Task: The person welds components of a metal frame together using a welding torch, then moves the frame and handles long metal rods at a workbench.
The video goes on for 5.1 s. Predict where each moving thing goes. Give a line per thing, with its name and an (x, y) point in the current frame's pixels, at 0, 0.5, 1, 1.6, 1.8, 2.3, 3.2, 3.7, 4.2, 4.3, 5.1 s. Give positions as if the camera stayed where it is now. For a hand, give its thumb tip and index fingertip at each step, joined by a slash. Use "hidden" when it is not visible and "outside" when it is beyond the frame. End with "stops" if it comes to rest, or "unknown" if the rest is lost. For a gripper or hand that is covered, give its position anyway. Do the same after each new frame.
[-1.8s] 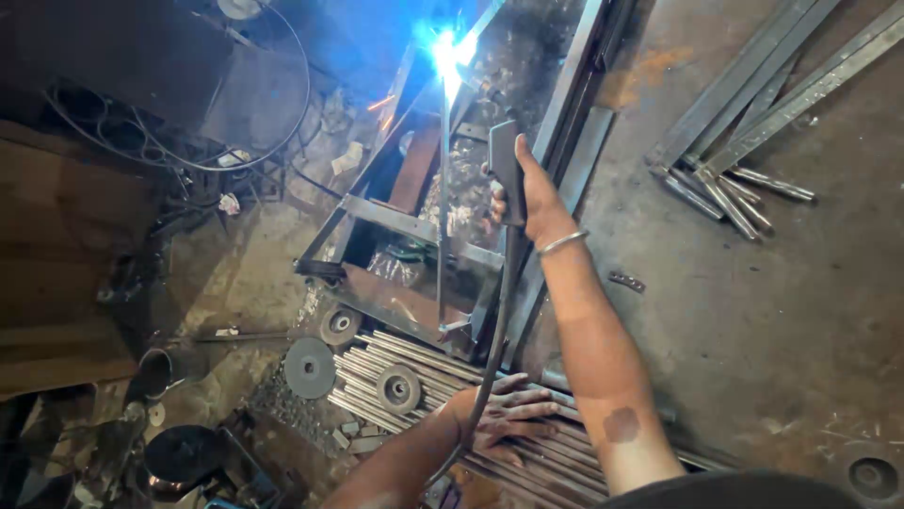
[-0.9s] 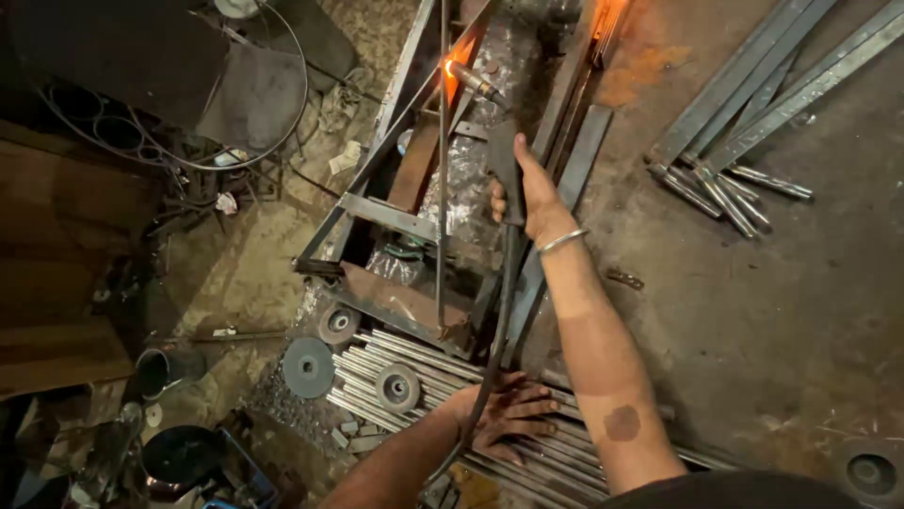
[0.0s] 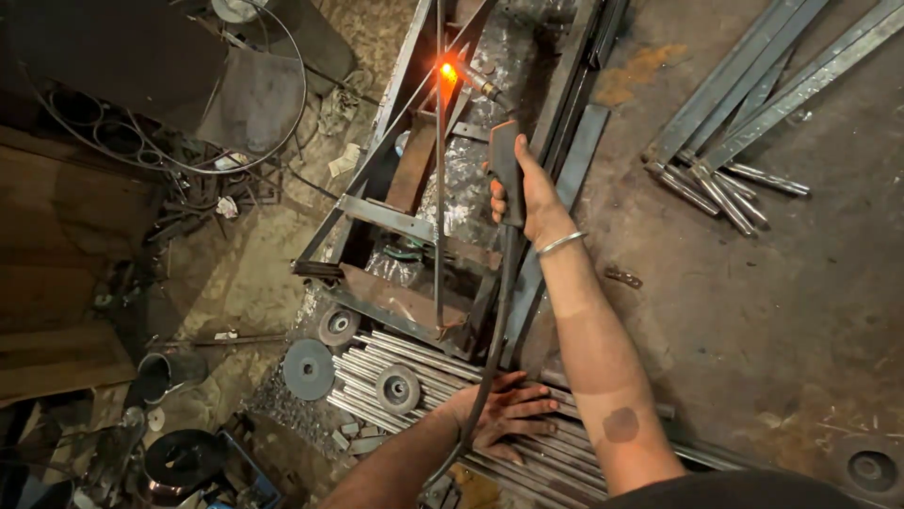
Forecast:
black welding torch: (506, 163) (503, 167) (502, 167) (500, 165) (501, 165) (501, 165) (502, 166) (499, 166) (500, 167) (499, 169) outside
left hand: (520, 459)/(553, 424) (518, 461)/(549, 428) (521, 459)/(552, 427) (519, 464)/(552, 430) (520, 462)/(552, 429) (520, 462)/(552, 428) (519, 461)/(552, 428) (518, 462)/(551, 425) (518, 462)/(551, 424) (520, 462)/(550, 425) (511, 478)/(541, 438)
right hand: (525, 134)/(488, 168) (519, 138)/(484, 176) (520, 137)/(483, 173) (519, 136)/(483, 172) (518, 136)/(482, 170) (518, 137)/(483, 172) (519, 137)/(484, 173) (515, 138)/(484, 174) (516, 139)/(486, 174) (514, 140)/(486, 173) outside

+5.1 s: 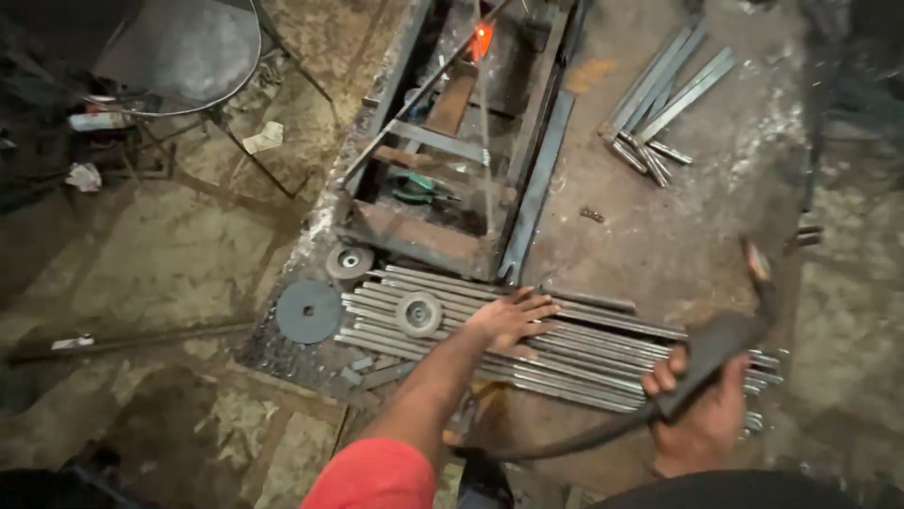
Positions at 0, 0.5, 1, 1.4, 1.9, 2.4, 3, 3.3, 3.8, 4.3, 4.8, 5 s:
black welding torch: (710, 353) (618, 432) (219, 270) (21, 216) (157, 184) (386, 257) (380, 279) (386, 286) hidden hidden hidden hidden
X-shaped crossed metal frame: (477, 38) (477, 38) (477, 38) (477, 38) (477, 38) (477, 38) (477, 38) (477, 38) (477, 38) (487, 31) (472, 21) (473, 30)
left hand: (535, 359)/(558, 323) (289, 431)/(275, 389) outside outside (81, 200)/(86, 179) (194, 78)/(211, 67) (288, 14)/(305, 8) outside outside outside outside outside
right hand: (749, 361)/(693, 350) (658, 485)/(583, 423) (166, 294)/(169, 277) outside (125, 165)/(150, 164) (396, 249)/(397, 251) (398, 246)/(406, 273) (375, 282)/(378, 306) (435, 146)/(452, 164) (478, 191)/(484, 205) (470, 203)/(480, 199) (478, 214)/(485, 218)

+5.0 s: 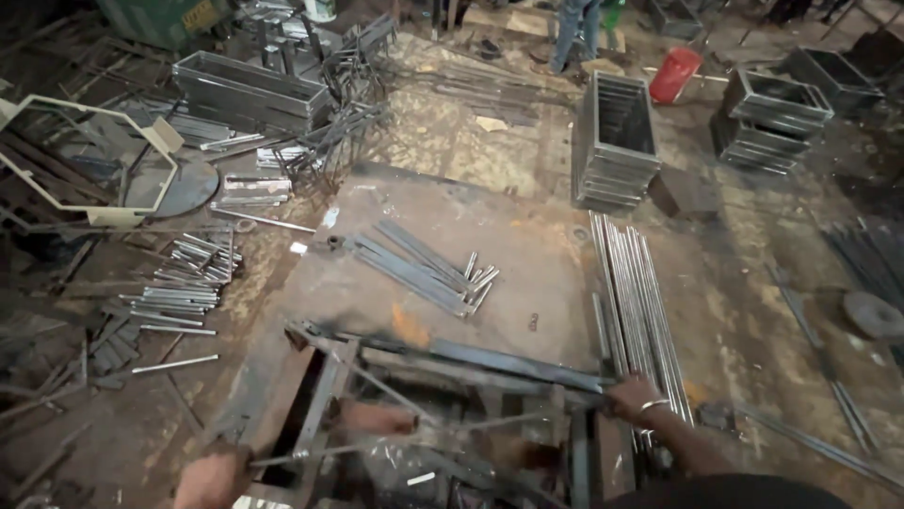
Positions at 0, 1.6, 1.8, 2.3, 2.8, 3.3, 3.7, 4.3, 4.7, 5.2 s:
X-shaped crossed metal frame: (441, 428) (452, 274) (446, 290) (443, 400) (458, 428) (449, 427) (431, 414) (426, 420) stops
left hand: (255, 465)/(252, 451) (178, 170)/(156, 158) (166, 190)/(163, 191) (236, 286)/(228, 281) (267, 305)/(271, 299) (277, 293)/(280, 288) (263, 285)/(266, 277) (250, 399)/(232, 356) (202, 450)/(175, 426) (178, 458)/(151, 457)
right hand: (619, 401)/(615, 395) (685, 374)/(691, 397) (666, 403)/(674, 386) outside/(618, 488) outside (593, 503)/(603, 460) (375, 429)/(403, 374) (531, 196)/(560, 192) (595, 228)/(608, 217) (579, 319)/(589, 277)

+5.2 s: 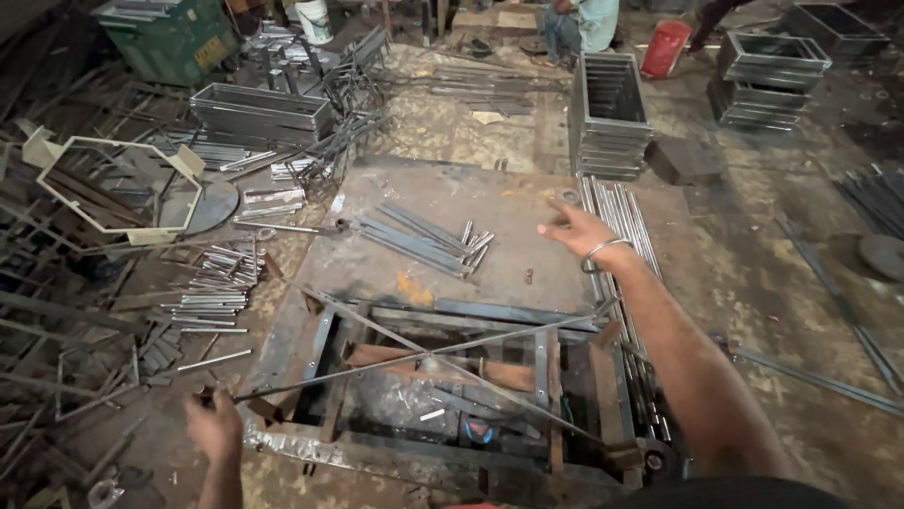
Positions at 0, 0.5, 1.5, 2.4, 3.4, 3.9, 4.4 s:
X-shaped crossed metal frame: (428, 353) (430, 349) (439, 353) (424, 347) (434, 346) (500, 345) (417, 341)
left hand: (220, 383)/(199, 384) (230, 379)/(225, 385) (246, 397)/(246, 393) (232, 384)/(232, 382) unknown
right hand: (540, 231)/(549, 200) (548, 179)/(597, 129) (489, 113)/(534, 91) (500, 417)/(503, 356) (610, 425)/(636, 415) (590, 430)/(609, 424) (613, 422)/(620, 427)

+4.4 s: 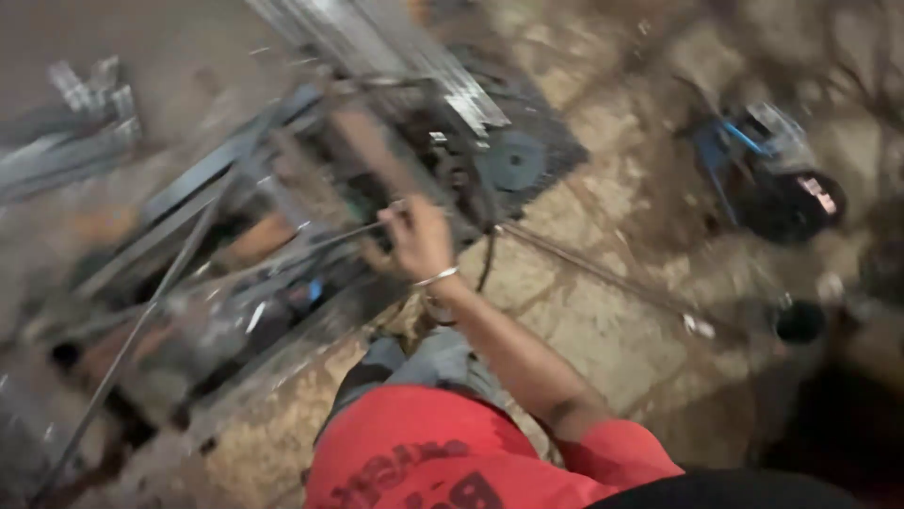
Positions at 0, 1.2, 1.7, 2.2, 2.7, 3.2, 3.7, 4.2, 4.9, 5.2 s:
black welding torch: (458, 139) (458, 139) (458, 139) (458, 139) (467, 119) (550, 103) (420, 127) (385, 155) stops
X-shaped crossed metal frame: (158, 298) (211, 265) (256, 239) (179, 282) (184, 277) (184, 277) (173, 279) (177, 277) stops
left hand: (15, 491)/(9, 495) outside/(3, 493) outside/(10, 498) (129, 484)/(103, 494) (211, 433)/(197, 429) (291, 309)/(294, 291) (380, 221)/(373, 188) (401, 188)/(403, 166) (392, 187)/(386, 169) (396, 187)/(388, 172)
right hand: (386, 216)/(397, 213) (433, 165)/(438, 174) (520, 180)/(523, 180) (461, 148)/(487, 133) (464, 149)/(469, 124) (578, 94)/(555, 141) (434, 134)/(445, 126) (389, 163)/(398, 147) (385, 165)/(396, 156) (387, 165)/(394, 154)

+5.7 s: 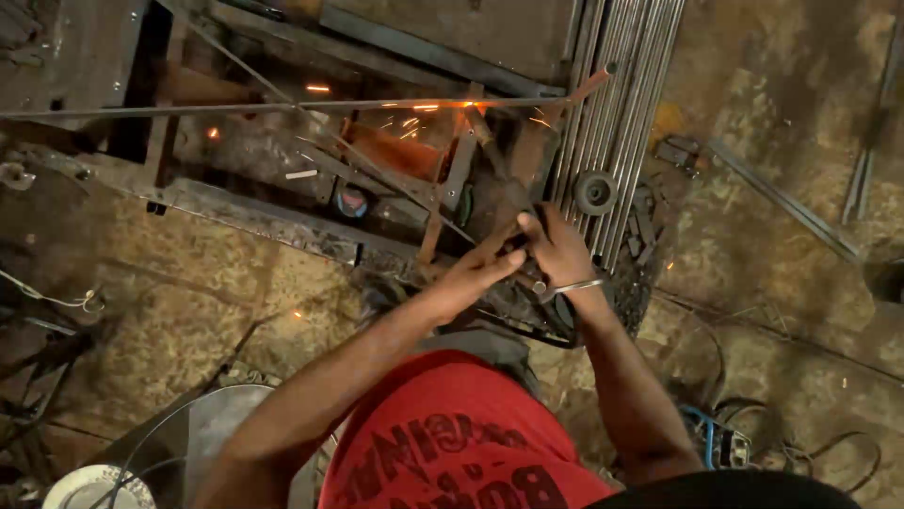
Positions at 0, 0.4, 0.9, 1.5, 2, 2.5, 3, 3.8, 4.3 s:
black welding torch: (520, 205) (547, 204) (531, 204) (527, 200) (529, 201) (530, 202) (531, 201) (531, 204) (546, 212)
right hand: (522, 218)/(533, 218) (561, 203)/(542, 217) (535, 217)/(537, 229) (530, 216)/(532, 227) (534, 217)/(534, 225) (534, 217)/(536, 225) (537, 218)/(533, 225) (531, 215)/(532, 228) (543, 221)/(536, 232)

